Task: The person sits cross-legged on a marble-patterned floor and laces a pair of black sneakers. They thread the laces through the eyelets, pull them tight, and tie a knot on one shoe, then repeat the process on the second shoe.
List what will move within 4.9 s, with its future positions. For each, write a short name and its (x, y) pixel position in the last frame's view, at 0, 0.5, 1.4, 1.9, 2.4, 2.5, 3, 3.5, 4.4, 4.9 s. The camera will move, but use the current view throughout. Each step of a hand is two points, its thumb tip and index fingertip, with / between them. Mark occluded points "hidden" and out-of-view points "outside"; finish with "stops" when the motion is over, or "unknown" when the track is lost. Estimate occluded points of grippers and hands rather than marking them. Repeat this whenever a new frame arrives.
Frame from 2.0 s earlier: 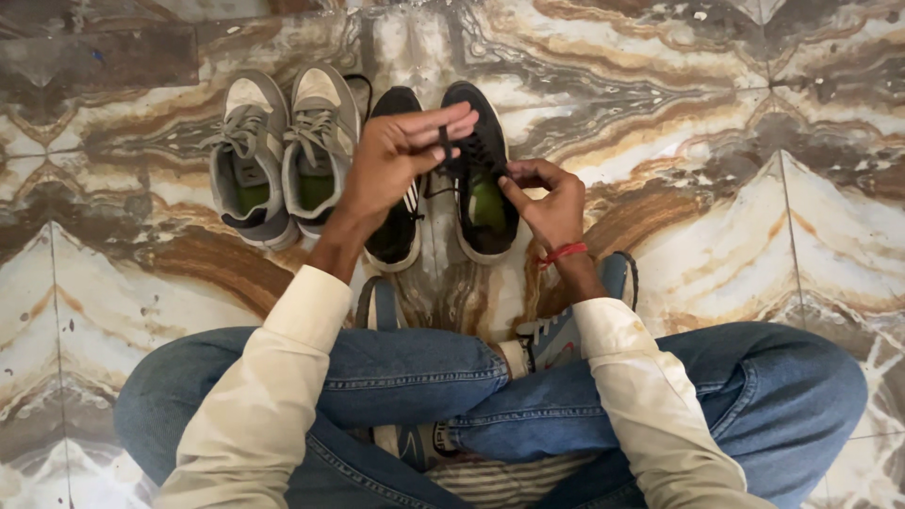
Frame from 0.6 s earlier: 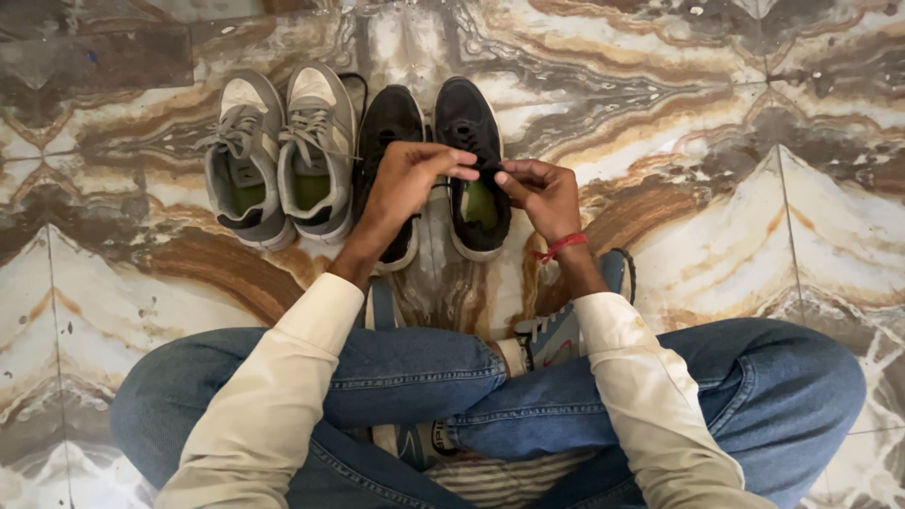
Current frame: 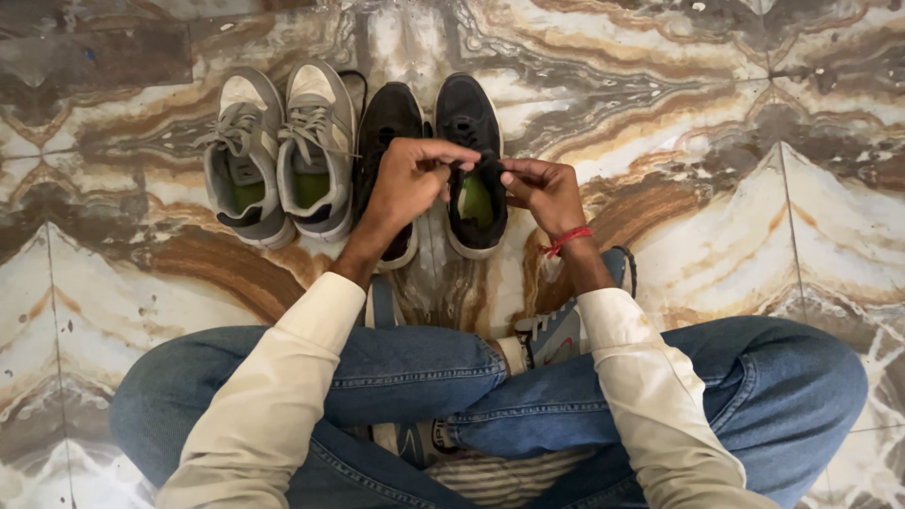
left hand: (446, 170)/(475, 153) (473, 190)/(472, 162) (481, 180)/(477, 171) stops
right hand: (505, 175)/(501, 164) (504, 177)/(500, 165) (498, 180)/(493, 165) (498, 182)/(492, 165) (492, 187)/(489, 167) (489, 189)/(487, 167) (493, 185)/(490, 166) stops

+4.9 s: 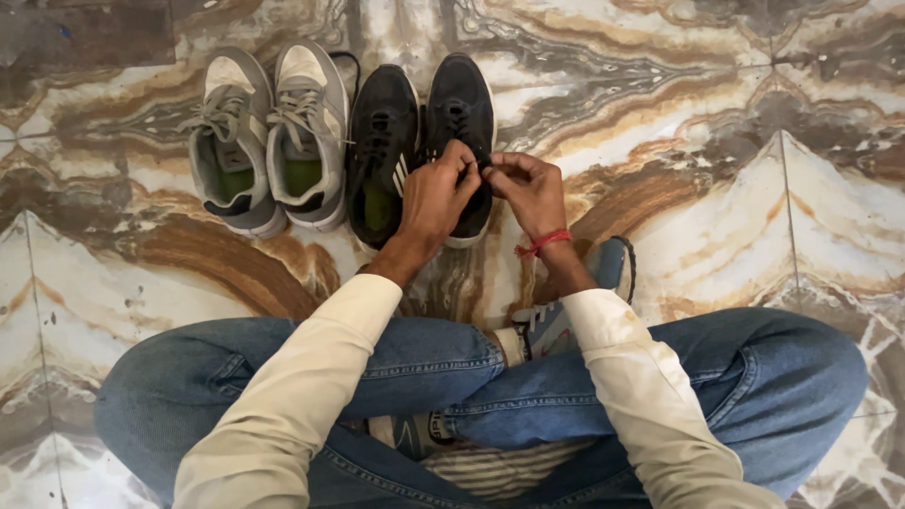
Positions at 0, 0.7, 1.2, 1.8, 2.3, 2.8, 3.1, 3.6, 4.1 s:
black sneaker with white stripes: (461, 143) (461, 144) (459, 145) (456, 144) (456, 141) (448, 179) stops
black shoelace: (479, 161) (481, 164) (479, 163) (475, 163) (479, 158) (552, 151) (506, 170) (498, 158) (495, 163)
left hand: (477, 170)/(468, 162) (480, 174)/(468, 165) (479, 170)/(464, 164) (465, 166)/(462, 162) (455, 175)/(458, 142) (425, 179)/(406, 126) (440, 172)/(429, 137) (442, 169)/(428, 139) (476, 196)/(444, 168)
right hand: (491, 171)/(491, 160) (495, 173)/(492, 161) (488, 175)/(486, 161) (479, 173)/(481, 153) (491, 160)/(486, 159) (650, 149)/(667, 144) (522, 150)/(561, 121) (508, 180)/(517, 155) (490, 187)/(509, 155)

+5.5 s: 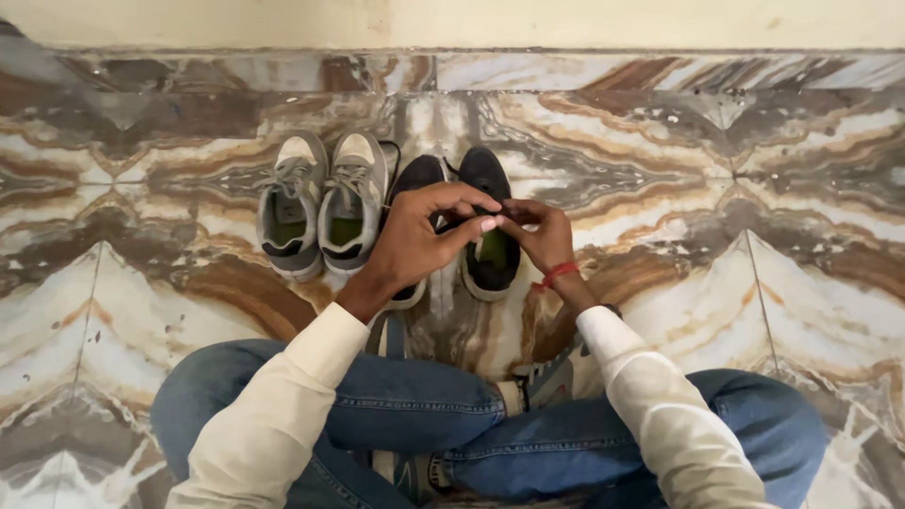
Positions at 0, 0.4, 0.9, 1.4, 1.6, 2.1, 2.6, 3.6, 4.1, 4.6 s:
black shoelace: (495, 213) (513, 216) (502, 195) (504, 197) (496, 204) (501, 219) (512, 206) (502, 223) (503, 199) (500, 208)
left hand: (490, 223)/(495, 210) (528, 181)/(538, 169) (527, 174)/(537, 146) (497, 221)/(501, 188) (494, 218)/(498, 192) (493, 209)/(494, 201) (493, 203)/(492, 196) (460, 214)/(458, 211) (512, 207)/(507, 195) (505, 190)/(492, 183)
right hand: (503, 219)/(508, 205) (491, 229)/(487, 219) (490, 224)/(488, 217) (502, 208)/(518, 192) (501, 210)/(506, 199) (498, 226)/(507, 215) (624, 173)/(643, 181) (541, 225)/(548, 225) (521, 198)/(512, 192) (505, 211)/(502, 202)

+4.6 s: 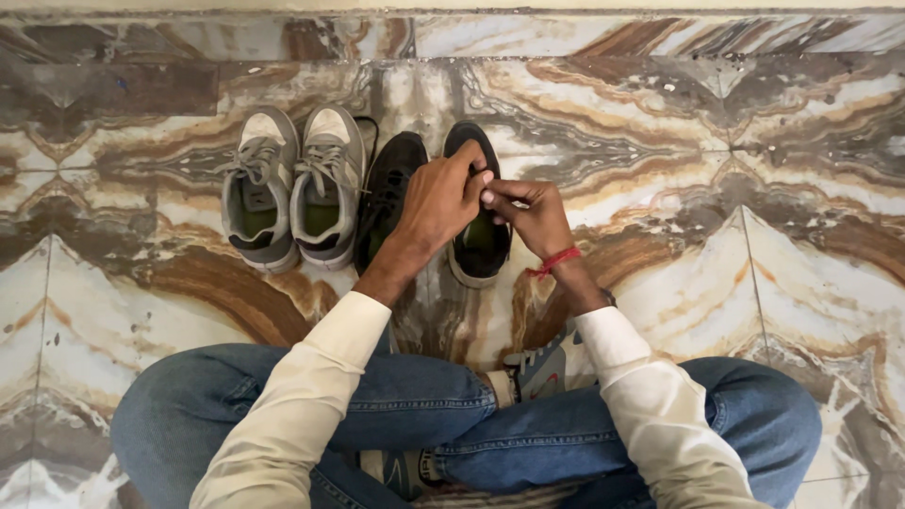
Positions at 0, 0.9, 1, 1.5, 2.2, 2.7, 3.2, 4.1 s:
black shoelace: (485, 191) (485, 200) (489, 193) (489, 192) (487, 196) (480, 195) (484, 194) (661, 192)
left hand: (490, 172)/(476, 164) (483, 194)/(499, 165) (486, 195)/(486, 161) (484, 201)/(476, 178) (483, 201)/(478, 193) (475, 193)/(472, 187) (468, 192)/(466, 188) (441, 179)/(438, 165)
right hand: (489, 193)/(486, 184) (488, 198)/(482, 196) (494, 191)/(485, 192) (504, 182)/(492, 197) (493, 190)/(490, 189) (486, 206)/(489, 201) (506, 207)/(508, 190) (497, 237)/(507, 240)

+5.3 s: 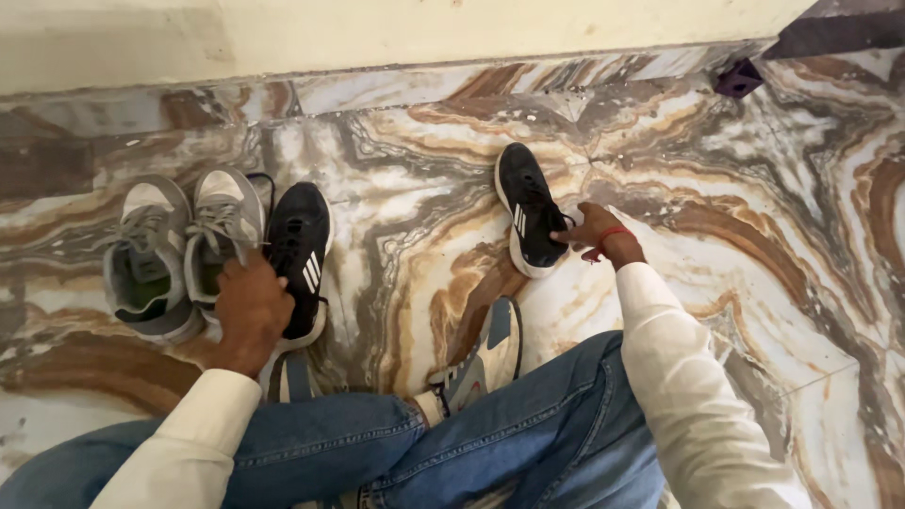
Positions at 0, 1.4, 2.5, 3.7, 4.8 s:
black sneaker with white stripes: (296, 263) (343, 260) (369, 257) (370, 256) (379, 260)
left hand: (287, 285)/(261, 261) (336, 300)/(317, 270) (366, 293)/(347, 276) (364, 281)/(367, 257) (354, 281)/(352, 278)
right hand: (557, 235)/(576, 211) (445, 274)/(450, 247) (391, 271)/(400, 259) (388, 290)/(391, 283) (378, 291)/(372, 260)

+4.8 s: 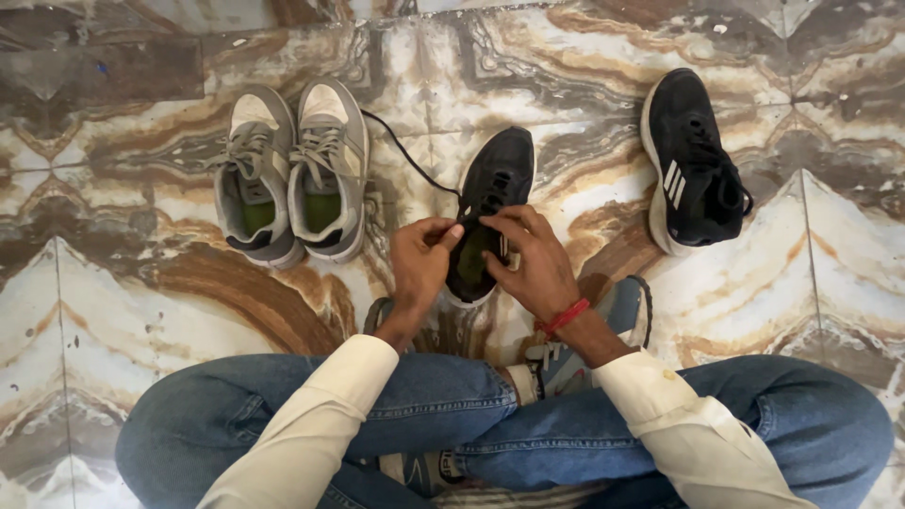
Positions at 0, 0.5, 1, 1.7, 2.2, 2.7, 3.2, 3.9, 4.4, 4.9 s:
black sneaker with white stripes: (491, 213) (500, 223) (504, 226) (502, 227) (505, 235) stops
black shoelace: (452, 194) (464, 205) (466, 211) (466, 216) (468, 220) (470, 220) (479, 240) (482, 256) (481, 269) (490, 283)
left hand: (459, 227)/(457, 222) (470, 234)/(466, 227) (469, 234)/(467, 228) (471, 237)/(468, 232) (473, 237)/(470, 229) (471, 237)/(467, 229) (472, 236)/(468, 229) (472, 238)/(470, 231) (472, 238)/(470, 231) (478, 240)/(476, 226)
right hand: (486, 255)/(482, 217) (480, 252)/(488, 236) (482, 249)/(490, 233) (483, 251)/(488, 241) (478, 254)/(491, 244) (476, 260)/(483, 257) (476, 292)/(474, 292) (474, 282)/(479, 291) (476, 313)/(478, 319) (483, 364)/(467, 359)

